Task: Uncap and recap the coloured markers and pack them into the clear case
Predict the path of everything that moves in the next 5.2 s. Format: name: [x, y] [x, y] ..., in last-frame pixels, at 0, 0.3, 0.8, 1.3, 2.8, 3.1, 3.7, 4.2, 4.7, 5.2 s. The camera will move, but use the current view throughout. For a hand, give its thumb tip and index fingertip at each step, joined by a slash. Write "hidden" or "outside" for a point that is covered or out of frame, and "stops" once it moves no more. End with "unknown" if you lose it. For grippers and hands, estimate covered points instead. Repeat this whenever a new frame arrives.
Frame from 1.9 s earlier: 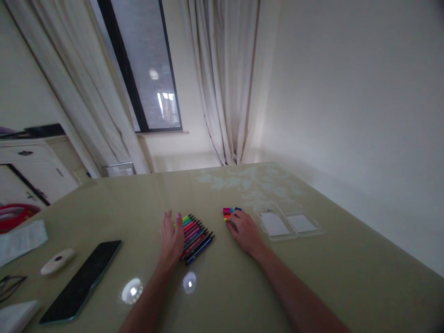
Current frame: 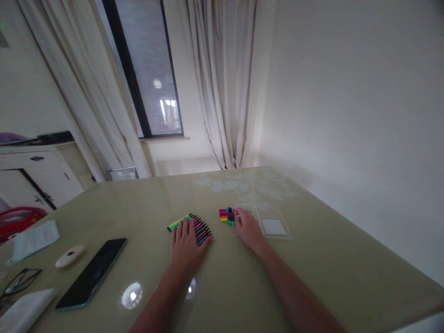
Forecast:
clear plastic case: [261, 223] [250, 220] [256, 222] [252, 222] [262, 226] stops
navy blue marker: hidden hidden hidden hidden [208, 245] [208, 244] [212, 239] [207, 231] stops
navy blue cap: hidden [222, 206] [222, 206] [222, 206] [222, 206] [222, 206] [225, 207] [226, 223] stops
bright green cap: [231, 223] [223, 224] stops
yellow cap: [224, 220] [216, 221] stops
orange cap: [224, 217] [216, 218] stops
left hand: [208, 235]/[192, 220] [209, 236]/[192, 221] [208, 235]/[191, 220] [207, 234]/[191, 219] [210, 243]/[209, 241] [208, 243]/[208, 241] [212, 237]/[212, 236] [207, 231]/[210, 228] [208, 235]/[209, 231] [209, 234]/[210, 231]
right hand: [238, 217]/[232, 211] [230, 219]/[224, 213] [236, 222]/[228, 219] [233, 223]/[225, 221] [228, 223]/[222, 217] [230, 215]/[223, 211] [229, 209]/[227, 211] [226, 221]/[221, 219] stops

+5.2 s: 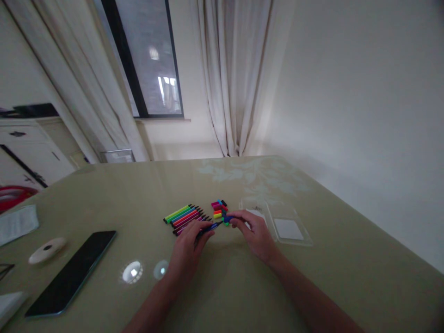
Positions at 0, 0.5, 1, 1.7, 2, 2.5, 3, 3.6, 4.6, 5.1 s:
navy blue marker: [210, 228] [209, 228] [210, 229] [214, 232] [216, 234] [223, 254] [224, 271] stops
black marker: hidden hidden hidden hidden hidden [199, 237] [204, 237] [207, 235] [213, 232] [211, 231]
navy blue cap: [229, 219] [230, 219] [233, 216] [229, 226] [229, 228] [233, 248] [240, 256] stops
black cap: [224, 203] [224, 203] [224, 203] [224, 203] [224, 203] [224, 203] [224, 203] hidden [236, 215] [233, 219]
left hand: [211, 230]/[212, 226] [211, 230]/[212, 225] [212, 231]/[213, 226] [217, 235]/[218, 231] [218, 237]/[219, 235] [222, 255]/[221, 257] [213, 238]/[214, 242] [207, 234]/[207, 235] [213, 234]/[213, 232] [211, 233]/[211, 230]
right hand: [231, 218]/[226, 216] [232, 220]/[231, 217] [233, 219]/[233, 210] [226, 232]/[227, 224] [225, 234]/[226, 228] [229, 220]/[226, 221] [230, 222]/[225, 217] [228, 208]/[224, 205] [233, 217]/[231, 214] [228, 221]/[227, 216]

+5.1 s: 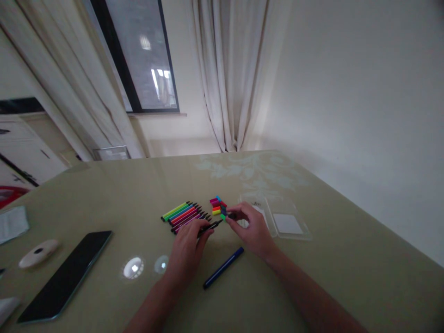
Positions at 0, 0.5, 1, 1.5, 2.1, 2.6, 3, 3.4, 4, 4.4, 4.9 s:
black marker: [210, 228] [214, 231] [211, 228] [214, 229] [215, 231] [215, 233] [214, 244] [220, 252] [216, 257] stops
black cap: [232, 216] [230, 224] [228, 220] [224, 224] [227, 227] [227, 229] [225, 237] [231, 244] stops
dark green cap: [224, 209] [224, 209] [224, 209] [224, 209] [224, 209] [224, 209] [227, 211] [229, 212] [232, 213] [229, 210] [235, 217]
left hand: [210, 230]/[210, 227] [214, 233]/[213, 231] [211, 231]/[211, 227] [214, 232]/[214, 230] [214, 233]/[214, 232] [214, 234]/[215, 234] [217, 243]/[217, 246] [223, 247]/[222, 253] [193, 225]/[196, 227] [193, 227]/[196, 230] [198, 222]/[199, 221]
right hand: [227, 217]/[226, 212] [232, 222]/[224, 220] [232, 219]/[225, 216] [227, 222]/[220, 220] [224, 227]/[221, 225] [221, 229]/[220, 228] [224, 225]/[223, 222] [228, 218]/[223, 211] [232, 214]/[233, 211] [231, 214]/[230, 208] [234, 220]/[230, 212]

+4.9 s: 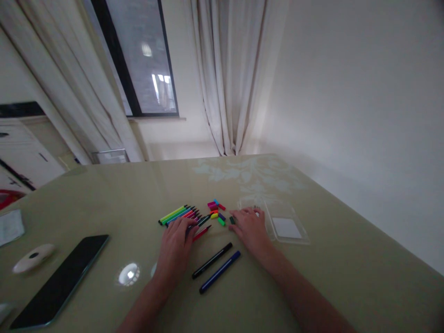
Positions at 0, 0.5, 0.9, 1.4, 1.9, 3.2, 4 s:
dark green marker: [198, 224] [204, 225] [206, 224] [212, 228] [211, 229] [212, 258] [212, 258]
bright green marker: [176, 216] [176, 216] [176, 216] [176, 216] [176, 216] [176, 215] [201, 217]
dark green cap: [232, 220] [224, 215] [224, 216] [222, 223] [221, 224] [228, 246] [228, 246]
left hand: [196, 226]/[197, 224] [199, 227]/[203, 224] [201, 228]/[204, 224] [205, 230]/[210, 227] [206, 232]/[212, 228] [164, 220]/[167, 221] [187, 222]/[192, 217]
right hand: [231, 223]/[228, 215] [230, 217]/[224, 214] [230, 215]/[223, 213] [225, 220]/[221, 219] [225, 221]/[221, 221] [222, 225]/[226, 228] [227, 216]/[224, 212]

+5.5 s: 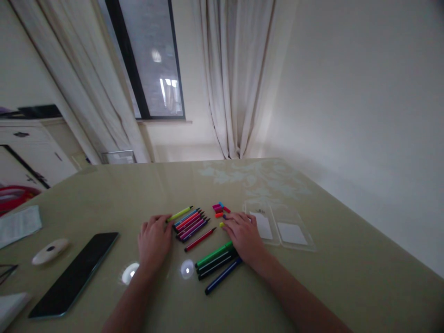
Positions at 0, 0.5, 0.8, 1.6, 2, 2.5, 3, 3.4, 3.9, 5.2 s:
yellow marker: [180, 214] [205, 217] [208, 218] [214, 225] [213, 244] [219, 254] stops
dark purple marker: [195, 230] [195, 230] [195, 230] [195, 230] [195, 230] [199, 228] [207, 226] [207, 228] [212, 228] [211, 243]
yellow cap: [222, 224] [226, 224] [230, 218] [227, 225] [228, 243] [233, 244] stops
dark purple cap: [226, 217] [226, 217] [226, 217] [226, 217] [226, 217] [229, 222] [231, 219] [229, 221] [227, 224] [225, 235]
left hand: [169, 220]/[170, 217] [196, 218]/[195, 214] [199, 221]/[198, 216] [205, 226]/[203, 223] [213, 244]/[212, 245] [195, 228]/[196, 231] [200, 228]/[202, 227] [202, 230]/[205, 228] [204, 230]/[207, 229] [178, 220]/[184, 220]
right hand: [225, 225]/[221, 224] [228, 222]/[225, 223] [230, 217]/[227, 218] [228, 224]/[226, 224] [226, 227]/[222, 228] [229, 226]/[227, 229] [232, 221]/[230, 220] [230, 220]/[227, 220] [230, 223]/[226, 222] [228, 221]/[219, 217]

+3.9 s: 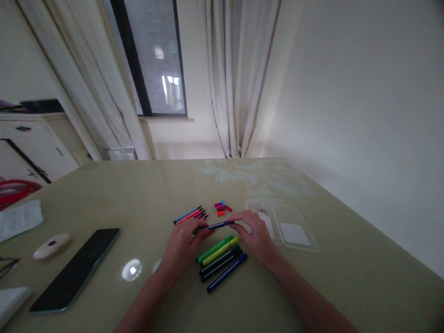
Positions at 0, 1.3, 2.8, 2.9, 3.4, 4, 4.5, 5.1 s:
dark purple marker: [214, 227] [213, 241] stops
orange marker: [191, 216] [191, 218] [217, 223] [217, 224] [219, 240] [216, 242] stops
red marker: [207, 234] [207, 234] [207, 234] [207, 234] [207, 234] [207, 234] [211, 223] [216, 228]
dark purple cap: [229, 223] [226, 233] stops
orange cap: [221, 214] [221, 213] [230, 219] [230, 220] [230, 235] stops
red cap: [229, 208] [229, 208] [229, 208] [229, 208] [229, 208] [236, 219] [229, 214] [225, 222]
left hand: [205, 228]/[208, 227] [180, 217]/[185, 217] [204, 226]/[207, 224] [204, 227]/[208, 225] [214, 240]/[210, 244] [204, 233]/[203, 236] [202, 223]/[203, 224] [208, 229]/[211, 227]

